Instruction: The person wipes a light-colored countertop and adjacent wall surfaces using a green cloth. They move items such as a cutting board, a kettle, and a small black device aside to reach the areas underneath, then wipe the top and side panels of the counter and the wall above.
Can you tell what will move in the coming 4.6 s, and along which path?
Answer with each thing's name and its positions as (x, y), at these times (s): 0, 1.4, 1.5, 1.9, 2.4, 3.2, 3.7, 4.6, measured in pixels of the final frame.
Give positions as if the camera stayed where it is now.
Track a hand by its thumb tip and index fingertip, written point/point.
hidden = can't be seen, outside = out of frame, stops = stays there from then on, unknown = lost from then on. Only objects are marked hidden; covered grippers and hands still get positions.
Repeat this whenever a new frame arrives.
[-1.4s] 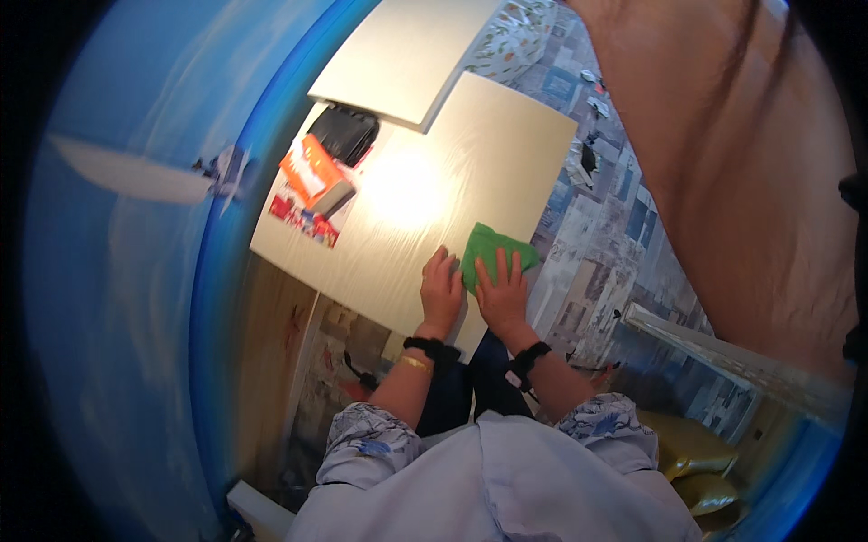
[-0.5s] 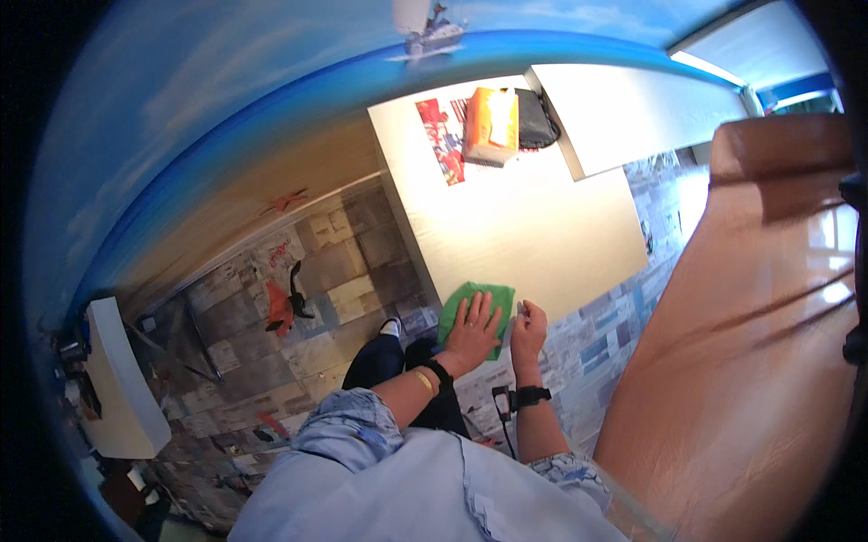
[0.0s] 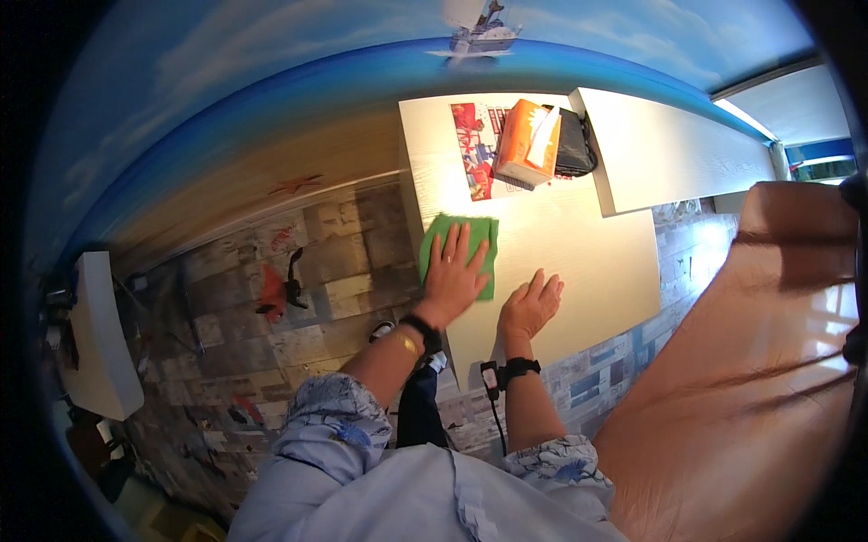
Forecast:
green cloth: (458, 252) (445, 219) (436, 183) (442, 198) (422, 117) (422, 139) (429, 144) (430, 122)
left hand: (487, 278)/(486, 246) (462, 234)/(429, 210) (456, 196)/(426, 171) (469, 216)/(457, 184) (444, 130)/(429, 103) (443, 156)/(415, 128) (453, 164)/(447, 135) (459, 148)/(460, 119)
right hand: (526, 284)/(542, 270) (489, 254)/(491, 235) (488, 255)/(491, 236) (486, 260)/(489, 239) (485, 264)/(487, 241) stops

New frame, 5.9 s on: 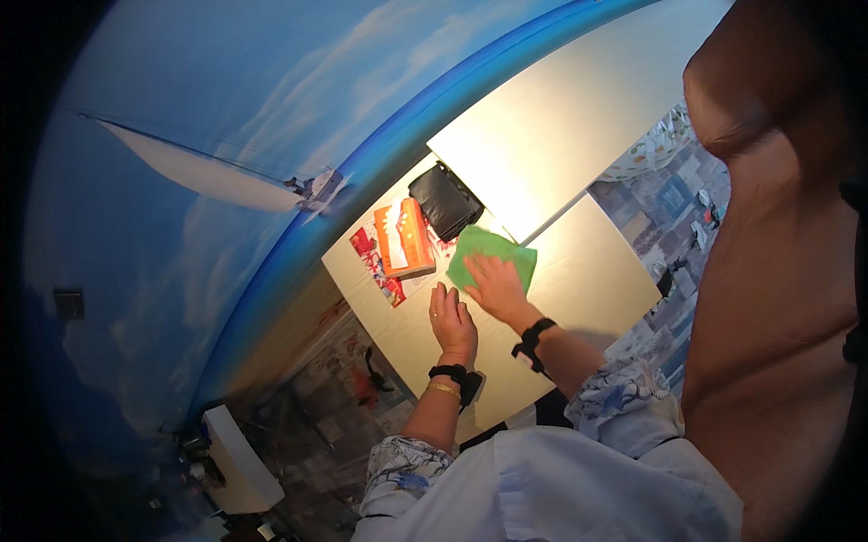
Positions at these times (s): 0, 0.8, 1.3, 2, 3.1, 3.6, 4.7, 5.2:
green cloth: (492, 262) (535, 292) (564, 275) (614, 295) (561, 255) (522, 204) (477, 143) (523, 186)
left hand: (463, 303)/(454, 289) (485, 301)/(459, 283) (483, 300)/(459, 282) (482, 300)/(458, 282) (488, 304)/(463, 286) (494, 301)/(470, 283) (503, 299)/(479, 284) (504, 299)/(479, 284)
right hand: (474, 289)/(469, 264) (518, 309)/(515, 289) (550, 286)/(547, 267) (593, 305)/(606, 282) (541, 266)/(545, 250) (515, 226)/(507, 199) (461, 170)/(451, 141) (507, 210)/(501, 178)

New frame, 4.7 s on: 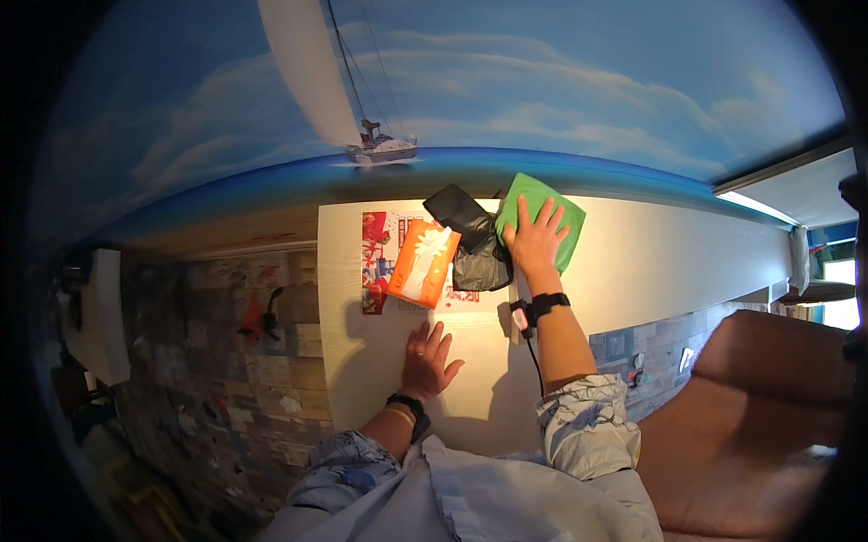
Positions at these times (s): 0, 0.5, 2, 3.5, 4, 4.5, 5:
green cloth: (541, 221) (550, 291) (574, 293) (580, 277) (582, 277) hidden hidden
black elastic hair ties: hidden hidden hidden (477, 281) (470, 308) (473, 326) hidden
left hand: (460, 363)/(449, 337) (461, 363)/(450, 337) (458, 362)/(447, 334) (480, 285)/(481, 280) (464, 312)/(471, 310) (459, 328)/(463, 307) (480, 236)/(478, 226)
right hand: (508, 230)/(522, 199) (521, 297)/(538, 269) (549, 299)/(561, 275) (554, 275)/(570, 254) (558, 274)/(574, 255) unknown

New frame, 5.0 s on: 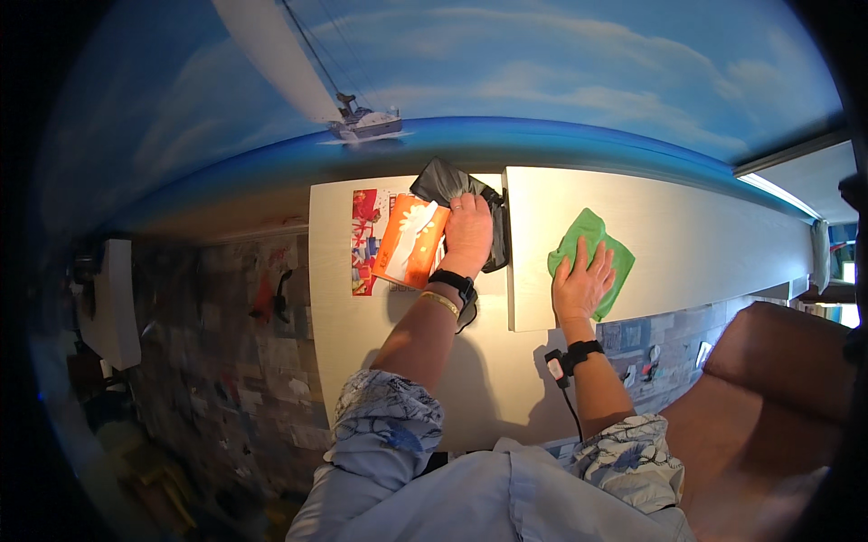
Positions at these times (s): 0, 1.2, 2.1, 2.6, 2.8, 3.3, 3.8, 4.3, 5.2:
green cloth: hidden (590, 260) (507, 395) (471, 431) (468, 443) (444, 405) (438, 436) (443, 462) (507, 389)
folded black plastic bag: (461, 198) (472, 232) stops
black elastic hair ties: hidden (446, 322) (431, 378) (431, 393) (425, 392) (414, 391) (423, 405) (469, 418) hidden
left hand: (478, 214)/(477, 204) (457, 340)/(456, 330) (430, 388)/(436, 385) (432, 417)/(435, 411) (430, 416)/(432, 410) (423, 417)/(428, 414) (433, 435)/(439, 431) (425, 446)/(429, 438) (395, 416)/(398, 392)

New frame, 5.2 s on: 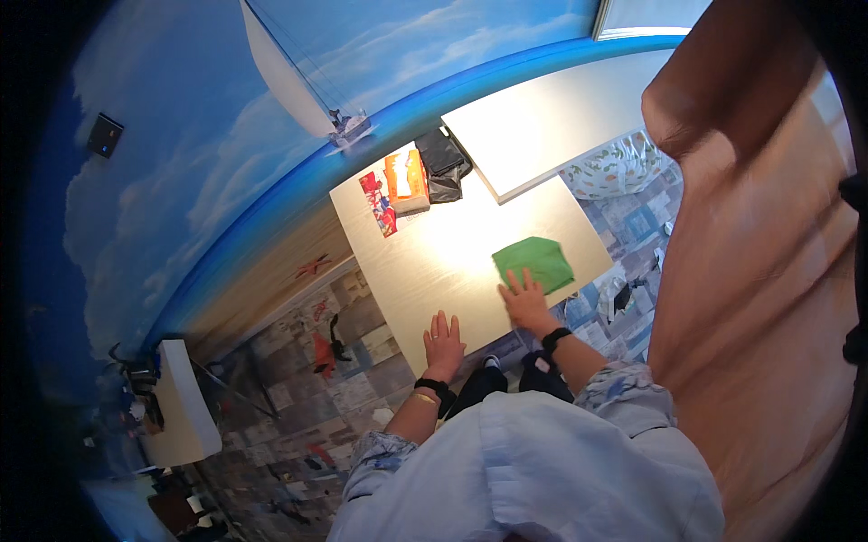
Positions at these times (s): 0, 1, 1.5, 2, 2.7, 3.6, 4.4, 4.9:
green cloth: (533, 266) (524, 207) (522, 133) (491, 145) (480, 126) (569, 151) (605, 147) (537, 148)
left hand: (462, 345)/(454, 318) (502, 220)/(483, 212) (486, 174)/(468, 172) (495, 176)/(477, 174) (497, 182)/(482, 174) (492, 179)/(479, 174) stops
right hand: (511, 303)/(503, 285) (542, 214)/(534, 209) (517, 165)/(504, 148) (485, 161)/(469, 152) (462, 126)/(458, 118) (559, 163)/(550, 150) (599, 166)/(587, 153) (521, 166)/(511, 146)

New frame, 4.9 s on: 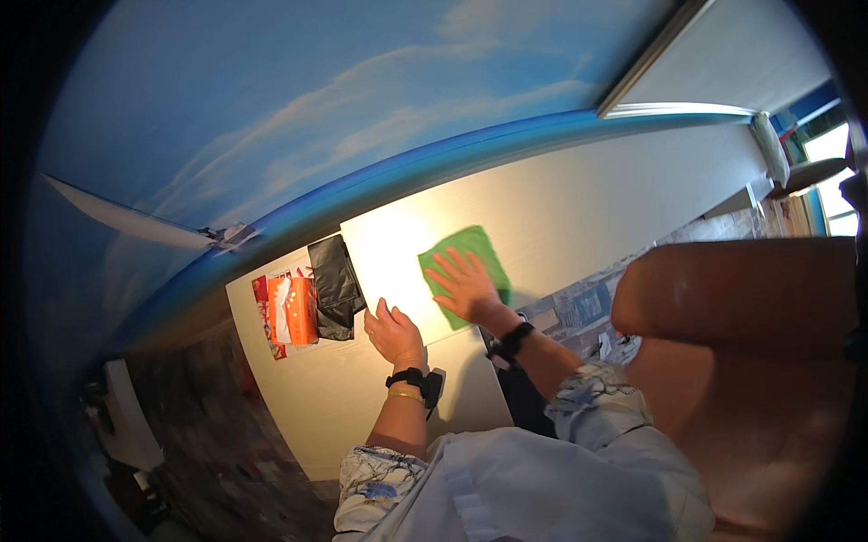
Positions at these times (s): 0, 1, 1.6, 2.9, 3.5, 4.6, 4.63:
green cloth: (464, 275) (516, 193) (596, 175) (562, 171) (551, 243) (633, 250) (626, 255)
left hand: (395, 310)/(380, 300) (405, 292)/(391, 282) (488, 243)/(468, 225) (478, 244)/(457, 229) (479, 243)/(459, 225) unknown
right hand: (436, 298)/(430, 270) (493, 200)/(492, 178) (574, 171)/(578, 153) (538, 165)/(541, 159) (532, 257)/(526, 236) (637, 239)/(642, 245) (630, 244)/(633, 249)

